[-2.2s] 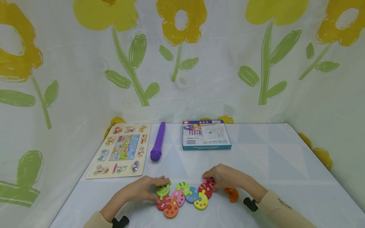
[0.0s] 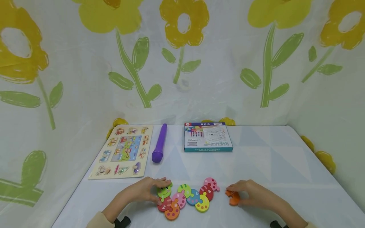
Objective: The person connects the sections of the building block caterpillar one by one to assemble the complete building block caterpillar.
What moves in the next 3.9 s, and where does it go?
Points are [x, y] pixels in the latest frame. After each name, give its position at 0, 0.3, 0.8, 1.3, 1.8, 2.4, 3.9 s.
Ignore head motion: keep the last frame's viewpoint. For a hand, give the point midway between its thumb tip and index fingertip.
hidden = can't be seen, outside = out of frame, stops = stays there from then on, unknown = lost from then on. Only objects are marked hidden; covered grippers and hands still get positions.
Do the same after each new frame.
orange caterpillar tail block: [233, 197] [232, 197] [227, 195] [226, 193] [222, 189] [221, 189] [226, 188]
multicolored block caterpillar with green head: [185, 197] [185, 197] [185, 197] [185, 197] [185, 197] hidden [190, 191]
right hand: [230, 199] [229, 200] [225, 198] [224, 196] [221, 193] [219, 192] [224, 192]

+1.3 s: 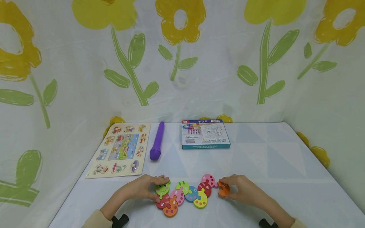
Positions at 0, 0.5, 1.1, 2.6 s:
multicolored block caterpillar with green head: [183, 194] [183, 194] hidden [188, 188]

